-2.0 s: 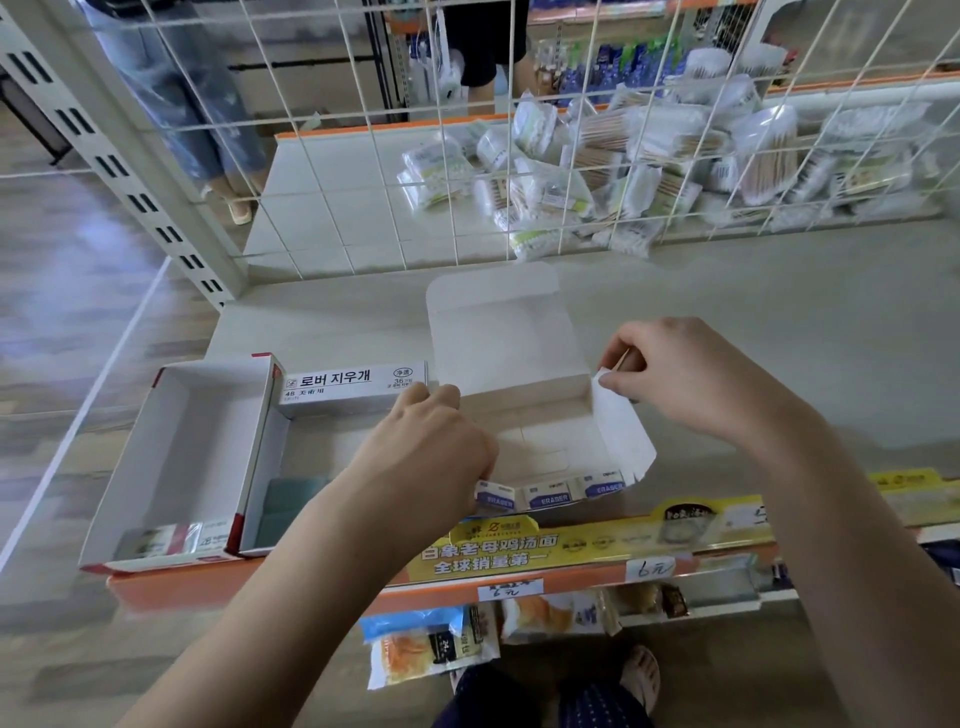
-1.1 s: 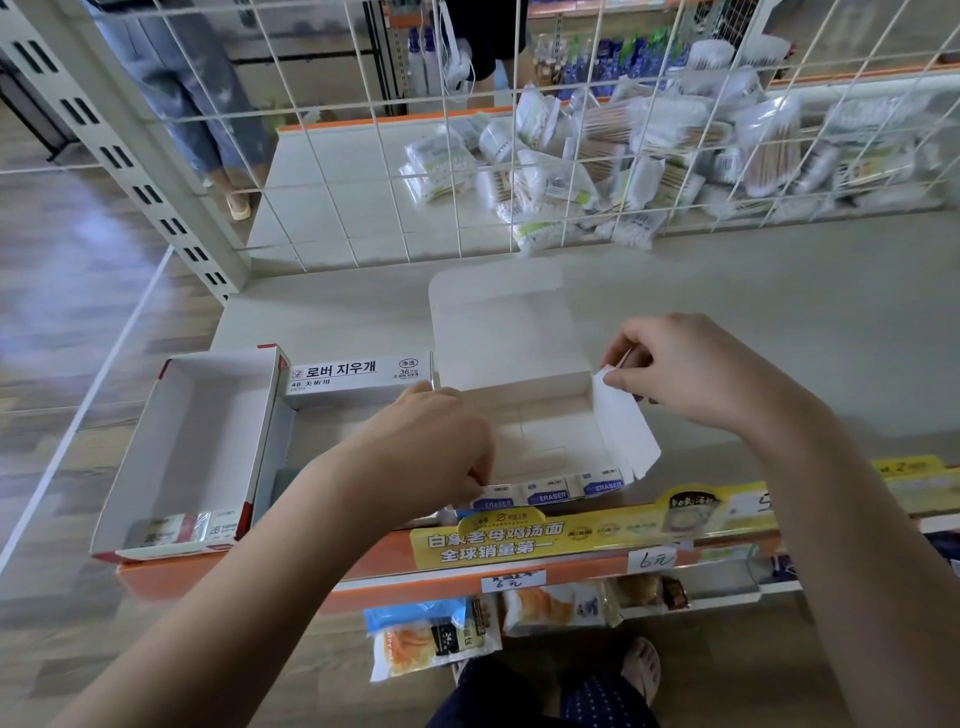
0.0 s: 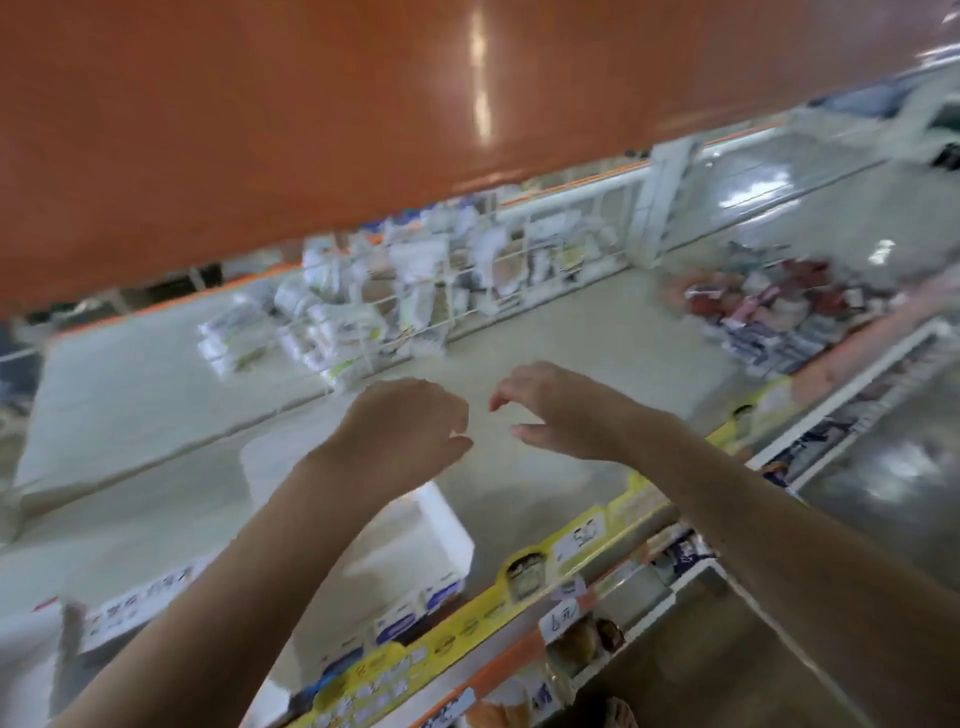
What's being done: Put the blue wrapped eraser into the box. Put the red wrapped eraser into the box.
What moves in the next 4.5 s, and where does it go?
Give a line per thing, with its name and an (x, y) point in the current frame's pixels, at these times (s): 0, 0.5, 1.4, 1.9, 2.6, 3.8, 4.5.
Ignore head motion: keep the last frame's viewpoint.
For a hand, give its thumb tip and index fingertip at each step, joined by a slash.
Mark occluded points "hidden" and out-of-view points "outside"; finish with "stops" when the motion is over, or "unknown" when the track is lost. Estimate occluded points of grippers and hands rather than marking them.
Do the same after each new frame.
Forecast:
red and white wrapped eraser: hidden hidden (690, 311) (697, 320) (484, 445) (61, 700) (41, 720)
orange eraser: hidden hidden hidden (766, 312) (519, 413) (153, 654) (194, 709)
left hand: (480, 420)/(474, 409) (724, 340)/(708, 324) (694, 320)/(676, 308) (678, 306)/(687, 322) (447, 438)/(482, 454) (18, 703)/(57, 687) outside/(31, 708)
right hand: (506, 423)/(487, 403) (760, 342)/(746, 323) (761, 318)/(765, 308) (755, 320)/(754, 296) (529, 435)/(516, 403) (121, 666)/(150, 644) (170, 718)/(173, 700)

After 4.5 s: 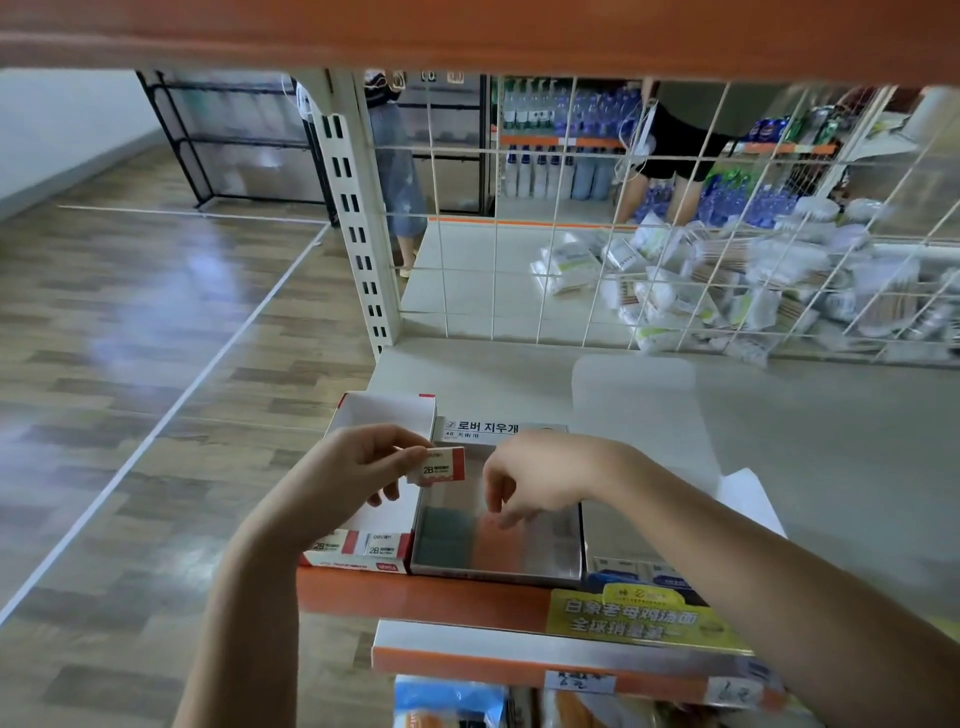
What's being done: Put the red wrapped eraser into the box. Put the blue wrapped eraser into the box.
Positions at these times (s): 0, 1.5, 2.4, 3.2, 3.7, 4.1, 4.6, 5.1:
red and white wrapped eraser: (441, 465) (391, 519) hidden hidden hidden hidden hidden (395, 519)
blue and white wrapped eraser: hidden hidden hidden hidden outside outside (859, 444) (636, 470)
blue and white wrapped eraser: hidden hidden hidden hidden hidden outside (933, 439) (698, 502)
left hand: (423, 451)/(439, 453) (381, 497)/(394, 502) (851, 380)/(818, 336) outside outside outside (830, 451)/(842, 429) (613, 477)/(618, 456)
right hand: (490, 520)/(488, 510) (416, 476)/(436, 464) (854, 390)/(845, 347) outside outside outside (949, 459)/(957, 438) (706, 501)/(698, 481)

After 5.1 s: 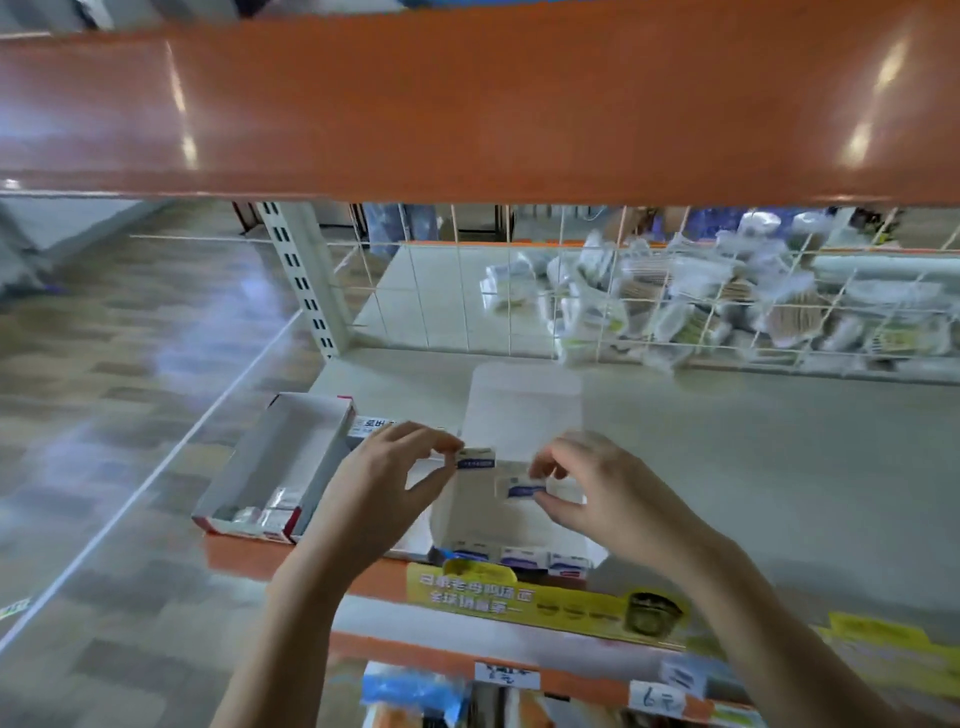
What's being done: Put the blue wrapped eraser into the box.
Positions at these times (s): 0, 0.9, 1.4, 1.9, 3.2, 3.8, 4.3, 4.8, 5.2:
blue and white wrapped eraser: (475, 459) (453, 473) (522, 521) (521, 538) hidden hidden hidden hidden hidden
blue and white wrapped eraser: (523, 488) (469, 533) hidden hidden hidden hidden hidden hidden hidden
left hand: (453, 464)/(462, 447) (433, 477)/(444, 461) (518, 489)/(534, 487) (516, 512)/(529, 510) outside outside outside outside outside
right hand: (528, 487)/(528, 471) (475, 519)/(474, 507) (577, 456)/(575, 434) (575, 458)/(571, 437) outside outside outside outside outside

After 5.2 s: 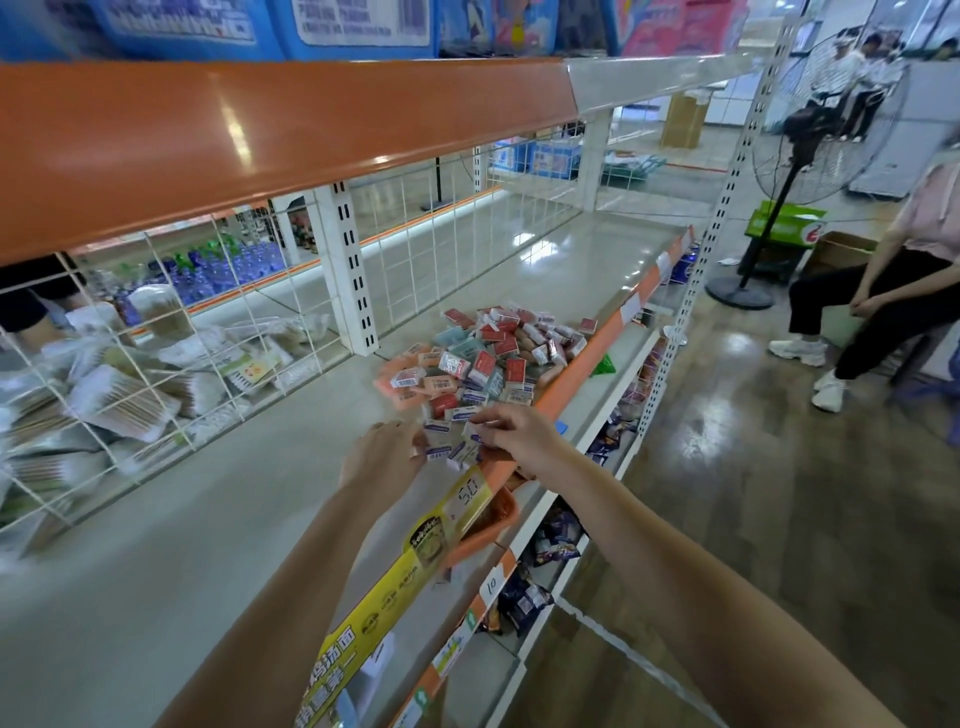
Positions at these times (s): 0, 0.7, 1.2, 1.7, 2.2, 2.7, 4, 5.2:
blue and white wrapped eraser: (438, 449) (54, 578) outside outside outside outside outside outside
blue and white wrapped eraser: (465, 414) (179, 510) outside outside outside outside outside outside
left hand: (424, 449)/(423, 441) (15, 601)/(36, 566) outside outside outside outside outside (430, 425)/(426, 401)
right hand: (479, 434)/(470, 425) (171, 531)/(147, 510) outside outside outside outside outside (520, 400)/(521, 385)

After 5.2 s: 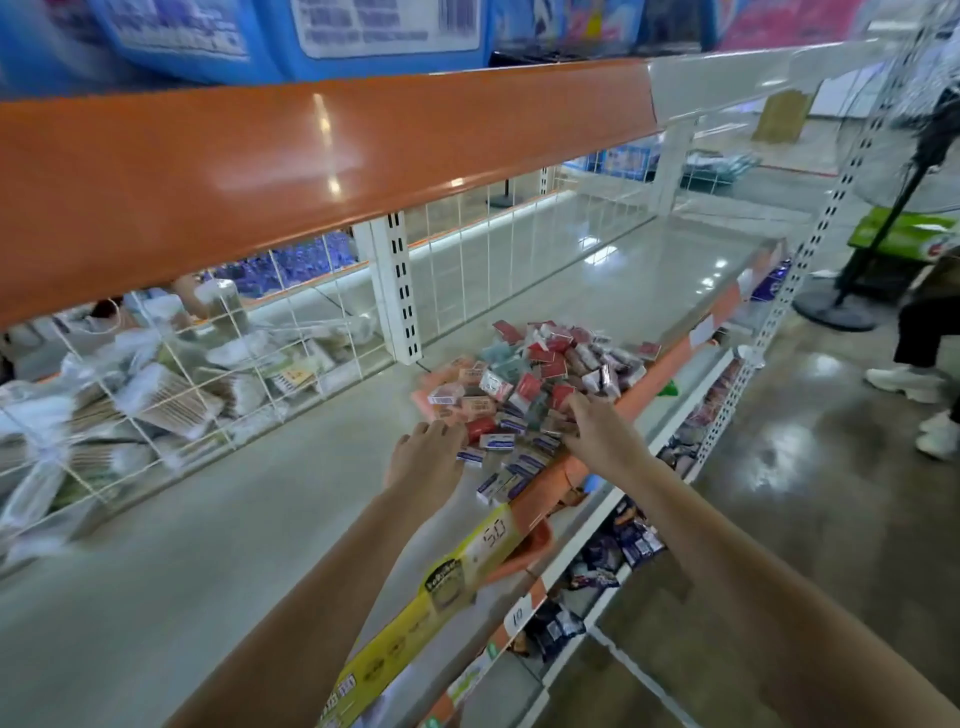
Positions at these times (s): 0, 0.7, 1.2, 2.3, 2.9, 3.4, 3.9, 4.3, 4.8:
blue and white wrapped eraser: (470, 455) (476, 449) (374, 470) outside outside outside outside outside outside
blue and white wrapped eraser: hidden (560, 426) (437, 457) outside outside outside hidden hidden hidden
left hand: (462, 450)/(461, 423) (470, 441)/(468, 429) (361, 479)/(362, 468) outside outside outside outside outside outside
right hand: (564, 431)/(565, 415) (560, 424)/(560, 417) (446, 458)/(439, 446) outside outside outside outside outside outside

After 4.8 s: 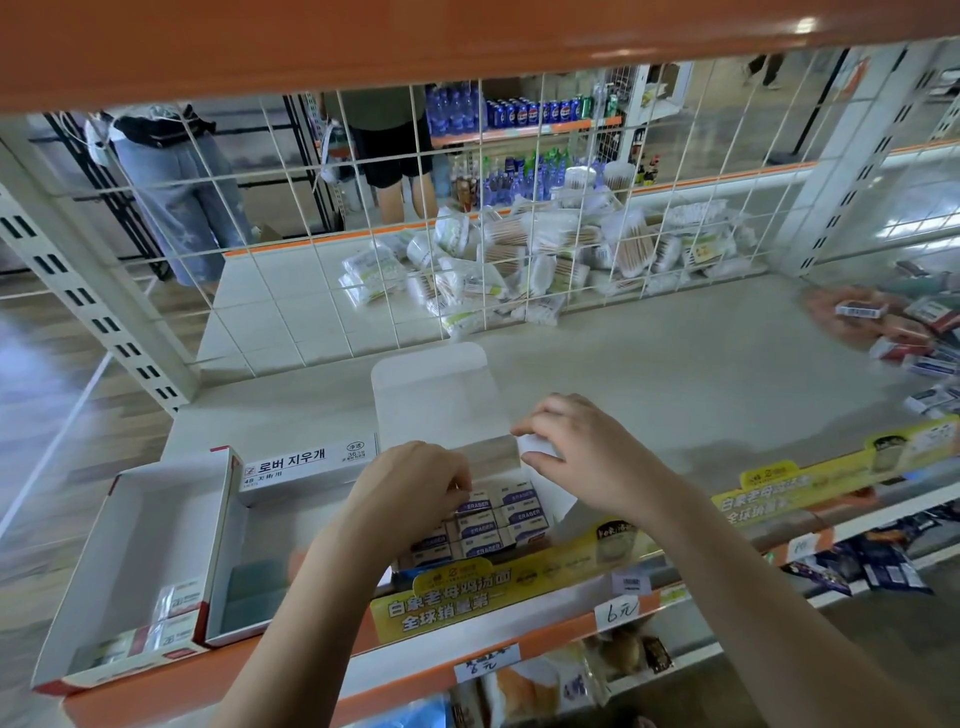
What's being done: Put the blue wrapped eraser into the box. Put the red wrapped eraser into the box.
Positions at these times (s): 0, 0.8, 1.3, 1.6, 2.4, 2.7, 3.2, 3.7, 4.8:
red and white wrapped eraser: hidden hidden hidden hidden (921, 343) (909, 344) (880, 332) (742, 364) (366, 463)
red and white wrapped eraser: hidden hidden hidden hidden outside outside (954, 322) (787, 344) (417, 419)
left hand: (468, 475)/(473, 478) (473, 490)/(480, 487) (519, 433)/(521, 425) (712, 367)/(713, 330) (907, 348)/(911, 319) (906, 344)/(903, 311) (871, 328)/(866, 309) (721, 385)/(733, 350) (338, 469)/(341, 453)
right hand: (515, 440)/(503, 416) (517, 443)/(504, 417) (535, 427)/(517, 403) (705, 386)/(692, 349) outside outside outside/(956, 304) (795, 354)/(796, 324) (432, 414)/(429, 427)

